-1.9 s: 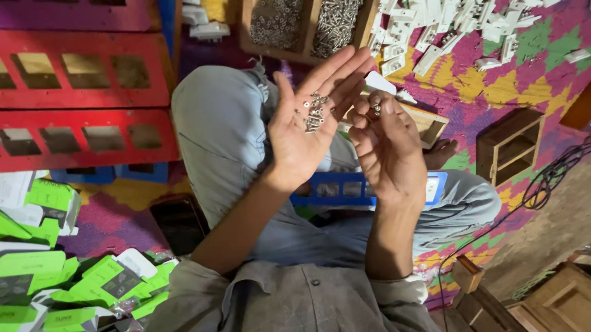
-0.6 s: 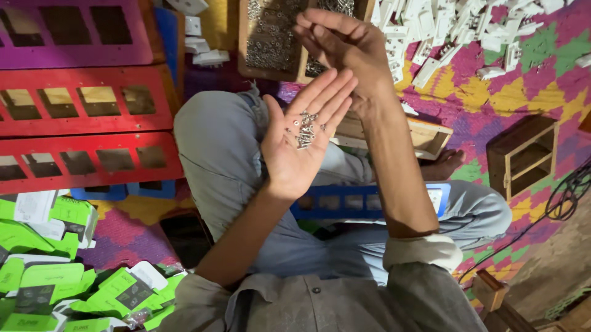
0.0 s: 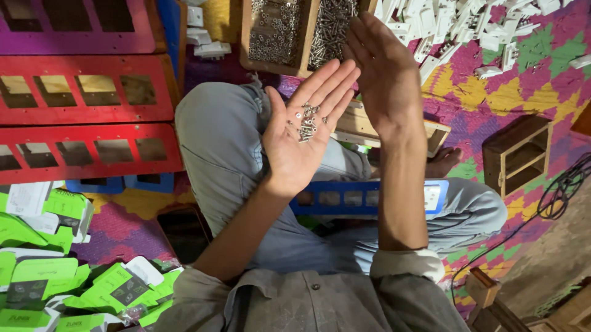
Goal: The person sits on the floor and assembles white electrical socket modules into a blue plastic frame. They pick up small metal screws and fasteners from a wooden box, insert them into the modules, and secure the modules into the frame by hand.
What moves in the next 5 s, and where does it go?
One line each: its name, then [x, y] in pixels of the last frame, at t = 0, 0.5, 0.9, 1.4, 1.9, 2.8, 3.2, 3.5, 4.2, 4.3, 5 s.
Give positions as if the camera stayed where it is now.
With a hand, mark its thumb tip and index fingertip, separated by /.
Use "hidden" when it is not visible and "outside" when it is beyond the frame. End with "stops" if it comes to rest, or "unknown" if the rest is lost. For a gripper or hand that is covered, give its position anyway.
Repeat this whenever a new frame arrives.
right hand: [384, 31]/[367, 14] [323, 146]/[325, 118] [314, 137]/[321, 119] [313, 141]/[321, 126] [365, 108]/[370, 98] [312, 152]/[318, 121] [314, 145]/[316, 129] [320, 147]/[328, 136] [325, 145]/[312, 118] [323, 141]/[310, 117] [323, 134]/[312, 102]

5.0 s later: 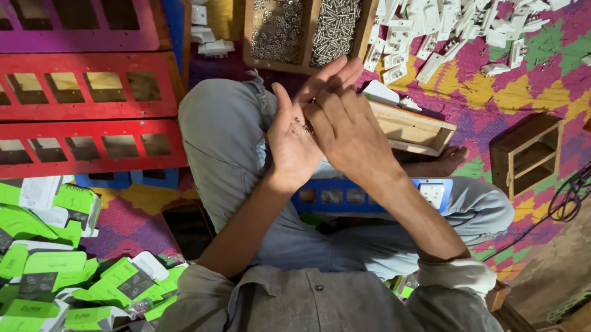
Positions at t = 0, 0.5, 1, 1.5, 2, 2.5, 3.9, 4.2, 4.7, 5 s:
handful of small screws and nuts: [304, 125] [311, 114] [311, 114] [308, 115] [304, 107] [283, 82] hidden hidden hidden hidden
left hand: [270, 83]/[340, 64] [267, 80]/[336, 57] [268, 80]/[336, 57] [264, 86]/[336, 64] [263, 79]/[332, 61] [240, 49]/[294, 23] outside/[248, 36] outside outside outside
right hand: [319, 130]/[308, 98] [380, 111]/[366, 99] [366, 40]/[362, 16] [311, 142]/[312, 122] [306, 141]/[309, 123] [372, 43]/[379, 24] [318, 81]/[311, 70] [301, 58]/[300, 40] [305, 56]/[299, 42] [349, 41]/[348, 33]

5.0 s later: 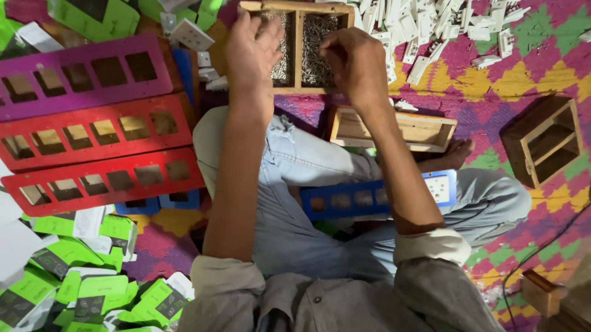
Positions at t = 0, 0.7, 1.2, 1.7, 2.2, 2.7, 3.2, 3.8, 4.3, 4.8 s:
blue plastic frame with white socket: [377, 196] [377, 196] [387, 197] [426, 204] [398, 148] [392, 126] [390, 165] [404, 212] [356, 192] [405, 165]
left hand: [240, 16]/[257, 17] [230, 18]/[249, 25] [324, 128]/[327, 121] [370, 200]/[392, 186] [366, 133]/[377, 130] [335, 99]/[345, 100] [449, 224]/[502, 205] [436, 200]/[471, 188] [346, 131]/[351, 113] [357, 175]/[359, 160]
right hand: [328, 52]/[325, 45] [398, 122]/[403, 109] [402, 224]/[395, 184] [433, 241]/[460, 196] [452, 187]/[546, 144] [489, 140]/[491, 121] [502, 207]/[503, 182] [490, 256]/[479, 241] [379, 286]/[390, 265] [484, 159]/[485, 156]

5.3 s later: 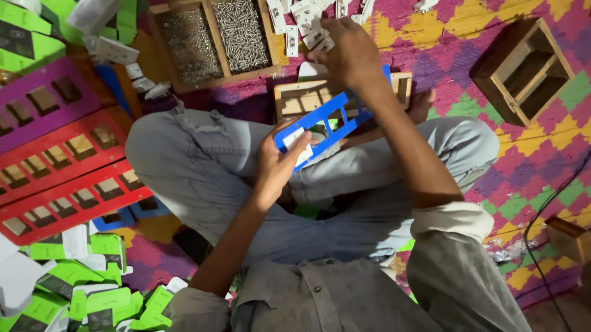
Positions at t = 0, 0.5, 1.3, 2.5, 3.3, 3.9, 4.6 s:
blue plastic frame with white socket: [334, 116] [332, 114] [349, 102] [353, 112] [353, 130] [349, 125] [354, 130]
white switch module: hidden [338, 23] [344, 131] [305, 137] [327, 144] [322, 144] [321, 143]
left hand: [308, 136]/[305, 125] [307, 130]/[309, 123] [270, 121]/[292, 118] [305, 141]/[298, 120] [325, 147]/[312, 129] [321, 147]/[309, 132] [321, 149]/[313, 133]
right hand: [313, 55]/[324, 25] [342, 17]/[336, 19] [356, 143]/[353, 126] outside [256, 55]/[257, 50] [250, 47]/[247, 42] [348, 72]/[348, 71]

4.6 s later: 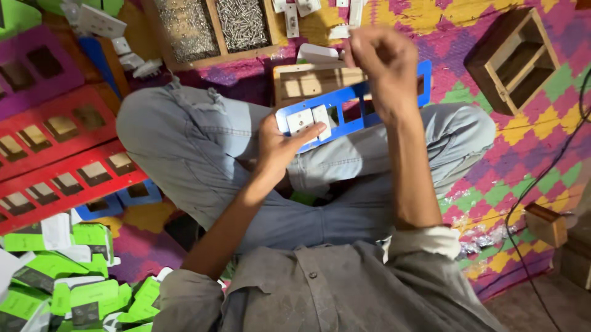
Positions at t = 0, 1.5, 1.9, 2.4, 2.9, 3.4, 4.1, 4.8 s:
left hand: [321, 127]/[313, 112] [324, 135]/[307, 113] [323, 134]/[306, 110] [319, 136]/[306, 112] [319, 135]/[306, 111] [318, 136]/[306, 112] [320, 135]/[306, 115] [321, 142]/[311, 122]
right hand: [352, 44]/[351, 44] [327, 118]/[328, 112] [332, 118]/[335, 111] [325, 123]/[328, 118] [328, 123]/[339, 111] [323, 122]/[338, 112] [327, 128]/[332, 94] [332, 133]/[327, 111]

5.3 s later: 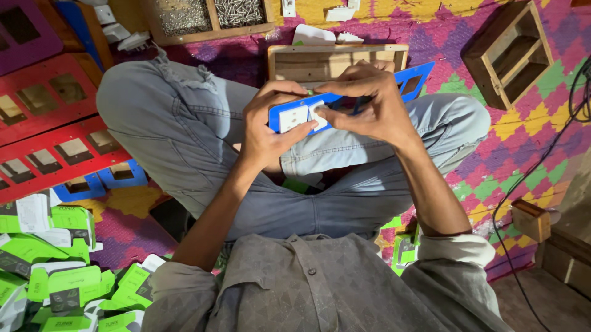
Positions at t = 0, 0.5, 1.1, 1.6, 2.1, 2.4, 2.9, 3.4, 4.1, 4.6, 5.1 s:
blue plastic frame with white socket: [353, 101] [351, 99] [358, 105] [354, 109] [358, 116] [356, 116] [356, 102] [360, 101] [348, 97] [345, 98] [343, 94]
left hand: [314, 123]/[304, 102] [309, 117]/[298, 100] [310, 118]/[299, 100] [309, 118]/[295, 105] [313, 124]/[302, 109] [312, 123]/[303, 108] [311, 116]/[299, 97] [311, 118]/[299, 99] [313, 117]/[293, 105] stops
right hand: [325, 113]/[321, 91] [318, 110]/[318, 85] [316, 114]/[314, 98] [312, 106]/[316, 93] [320, 118]/[319, 103] [326, 119]/[316, 102] [336, 146]/[330, 139] [329, 148]/[326, 143] [315, 135]/[318, 127] [314, 131]/[317, 124] [318, 130]/[319, 127]

